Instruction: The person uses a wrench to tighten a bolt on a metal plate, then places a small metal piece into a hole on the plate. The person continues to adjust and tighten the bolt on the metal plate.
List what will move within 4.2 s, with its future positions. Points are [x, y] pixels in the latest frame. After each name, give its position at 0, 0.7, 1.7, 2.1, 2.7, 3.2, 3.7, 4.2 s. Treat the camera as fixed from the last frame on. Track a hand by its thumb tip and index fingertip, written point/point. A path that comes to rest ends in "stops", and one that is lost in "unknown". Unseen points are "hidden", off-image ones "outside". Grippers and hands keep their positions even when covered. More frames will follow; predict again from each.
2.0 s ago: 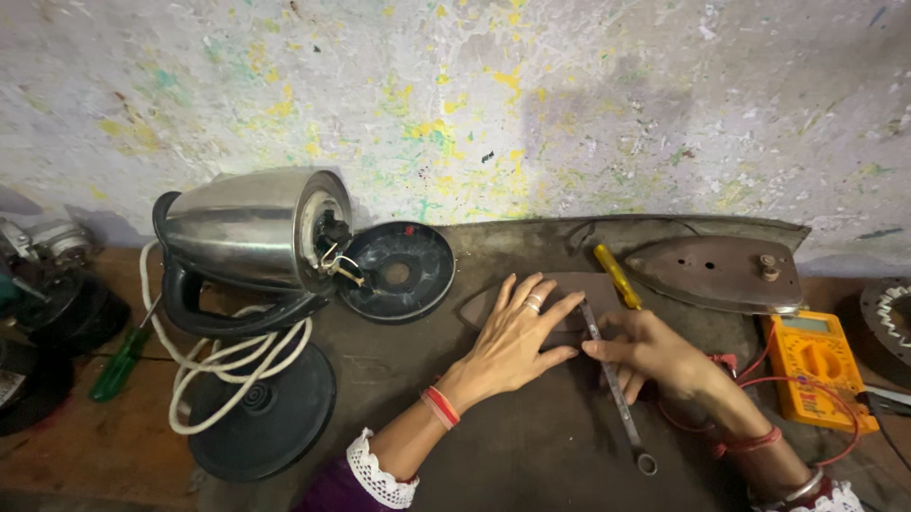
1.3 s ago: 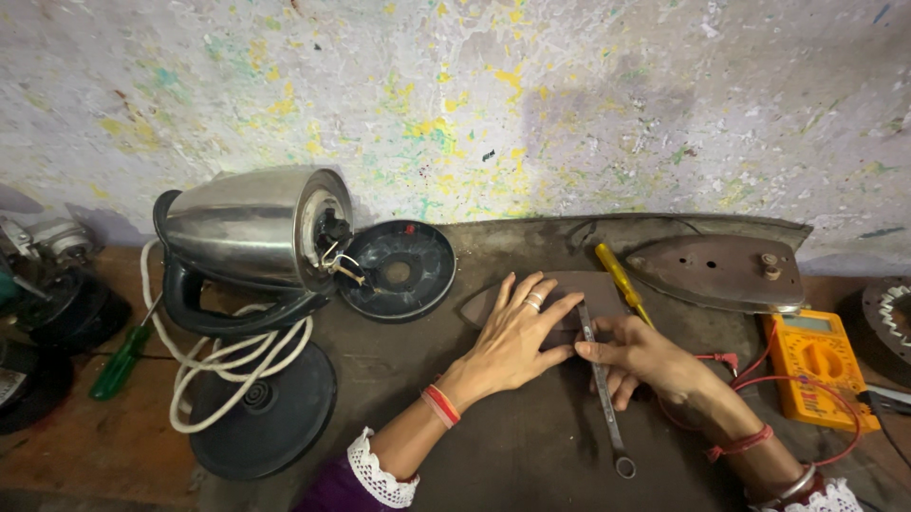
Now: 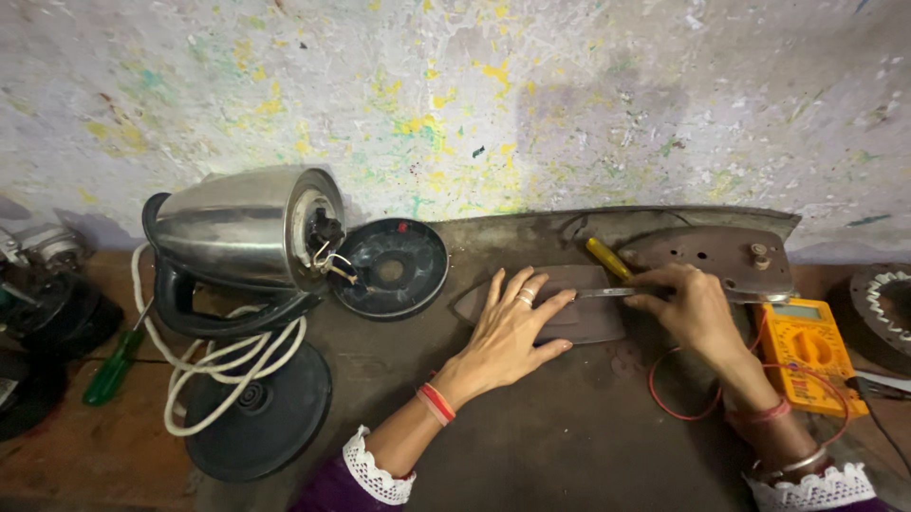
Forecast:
steel combination wrench: [652, 292] [659, 310] [633, 369] [649, 287] [657, 300] [648, 331] [622, 375] [654, 294]
right hand: [631, 299]/[637, 277] [642, 307]/[645, 293] [605, 357]/[606, 338] [635, 293]/[637, 276] [629, 301]/[635, 286] [625, 318]/[627, 314] [592, 358]/[603, 347] [621, 298]/[628, 282]

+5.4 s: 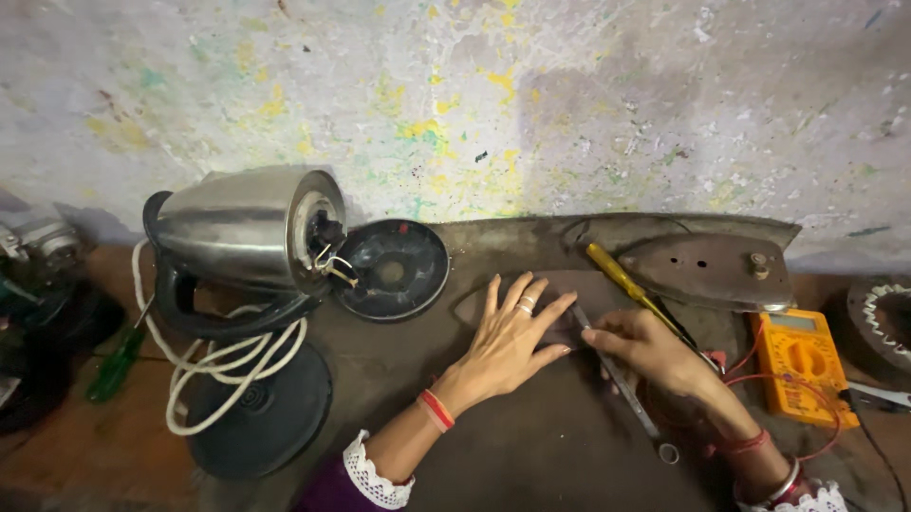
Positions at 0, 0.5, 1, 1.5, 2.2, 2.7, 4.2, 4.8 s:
steel combination wrench: [621, 381] [617, 382] [650, 299] [662, 321] [655, 306] [655, 300] [657, 318] [655, 319]
left hand: [564, 352]/[571, 295] [567, 351]/[570, 297] [565, 350]/[571, 287] [567, 345]/[573, 294] [569, 346]/[576, 296] [572, 347]/[574, 281] [579, 311]/[581, 300] [581, 312]/[579, 302]
right hand: [585, 334]/[588, 338] [593, 340]/[591, 346] [625, 303]/[630, 286] [628, 318]/[640, 306] [632, 312]/[642, 296] [642, 305]/[652, 286] [638, 314]/[645, 298] [636, 316]/[645, 300]

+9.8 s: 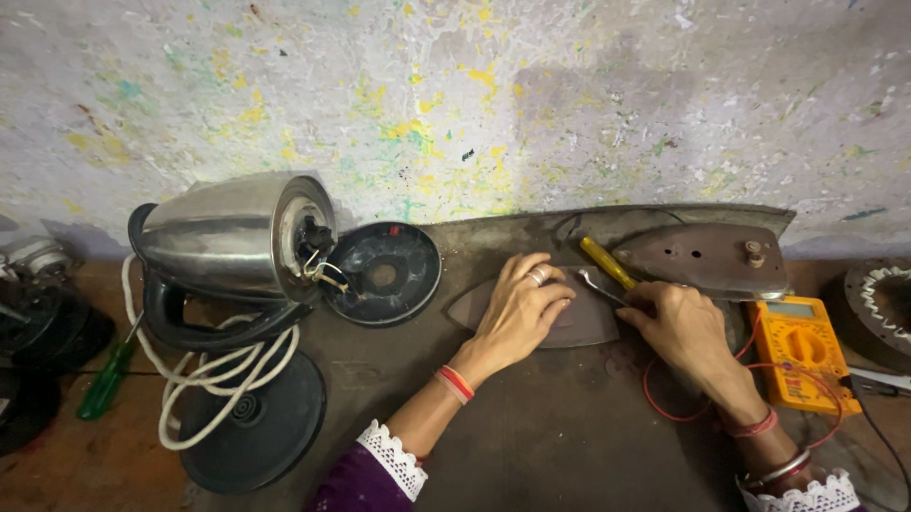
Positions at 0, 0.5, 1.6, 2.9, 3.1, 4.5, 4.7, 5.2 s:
steel combination wrench: [645, 313] [646, 314] [645, 314] [652, 319] [657, 315] [669, 309] [672, 310] [663, 310]
left hand: [566, 303]/[568, 295] [568, 306]/[565, 294] [567, 307]/[565, 297] [562, 310]/[568, 256] [559, 302]/[576, 256] [553, 284]/[557, 269] [554, 284]/[556, 267] [492, 260]/[497, 237]
right hand: [624, 313]/[633, 299] [624, 314]/[633, 299] [623, 314]/[633, 300] [615, 309]/[625, 302] [621, 301]/[631, 289] [642, 331]/[646, 320] [640, 332]/[647, 322] [607, 315]/[611, 304]

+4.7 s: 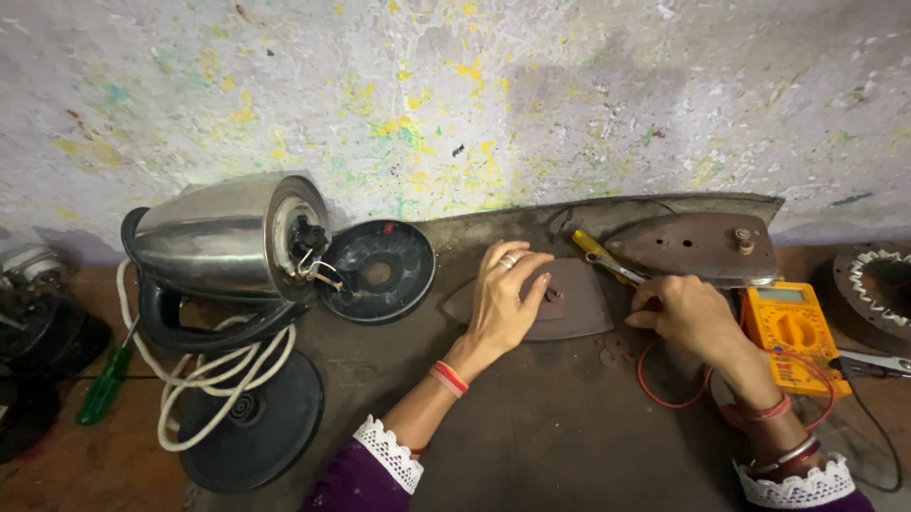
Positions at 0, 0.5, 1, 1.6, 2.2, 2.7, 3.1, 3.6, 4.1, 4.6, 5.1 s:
steel combination wrench: [662, 297] [653, 297] [653, 297] [653, 297] [653, 297] [647, 288] [605, 282] [570, 318] [561, 337] [556, 344] [569, 339]
left hand: [545, 276]/[546, 259] [483, 254]/[487, 231] [497, 270]/[506, 262] [501, 269]/[508, 263] [504, 266]/[507, 259] [515, 329]/[508, 248] [489, 270]/[484, 266] [502, 287]/[501, 278] [509, 293]/[498, 287] [511, 295]/[495, 289] [522, 343]/[515, 253]
right hand: [632, 321]/[639, 311] [599, 305]/[603, 294] [540, 301]/[561, 289] [556, 280]/[577, 264] [627, 283]/[642, 273] [634, 289]/[643, 276] [599, 285]/[588, 261] [554, 317]/[550, 301] [546, 344]/[550, 321] [538, 349]/[549, 330] [563, 357]/[570, 328]

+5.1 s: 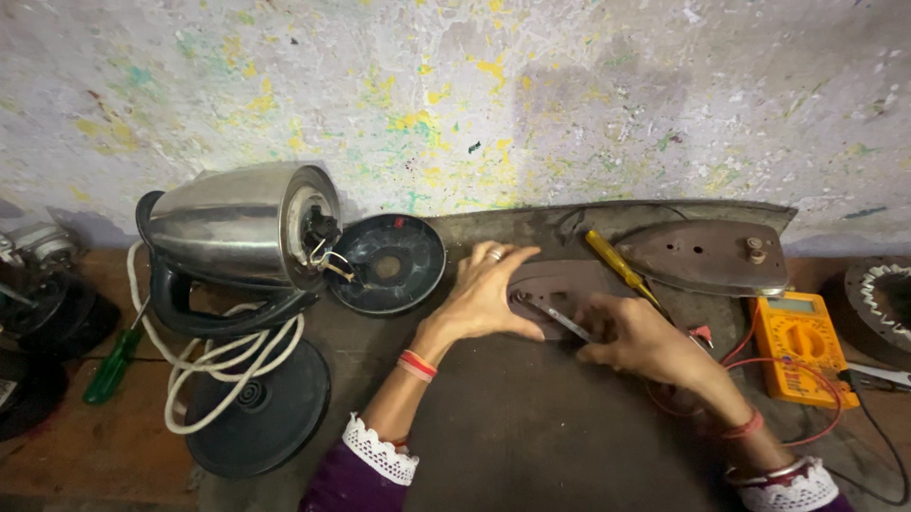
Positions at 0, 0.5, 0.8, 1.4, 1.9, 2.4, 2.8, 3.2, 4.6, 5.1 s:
steel combination wrench: [589, 338] [610, 318] [605, 294] [589, 255] [606, 279] [616, 290] [618, 295] [615, 347] [635, 239] [617, 256]
small rusty bolt: [520, 296] [524, 296] [527, 293] [531, 295] [534, 298] [539, 299] [536, 297] hidden hidden hidden
left hand: [536, 341]/[532, 250] [540, 343]/[538, 239] [541, 345]/[541, 238] [543, 351]/[553, 238] [529, 325]/[548, 258] [531, 306]/[543, 283] [532, 291]/[536, 282] [533, 294]/[536, 283] [533, 302]/[539, 288] [534, 307]/[535, 295]
right hand: [578, 357]/[585, 328] [605, 331]/[617, 309] [614, 303]/[622, 288] [598, 255]/[595, 239] [606, 290]/[606, 271] [613, 298]/[618, 282] [611, 303]/[616, 283] [595, 358]/[601, 345] [638, 247]/[642, 235] [618, 261]/[623, 245]

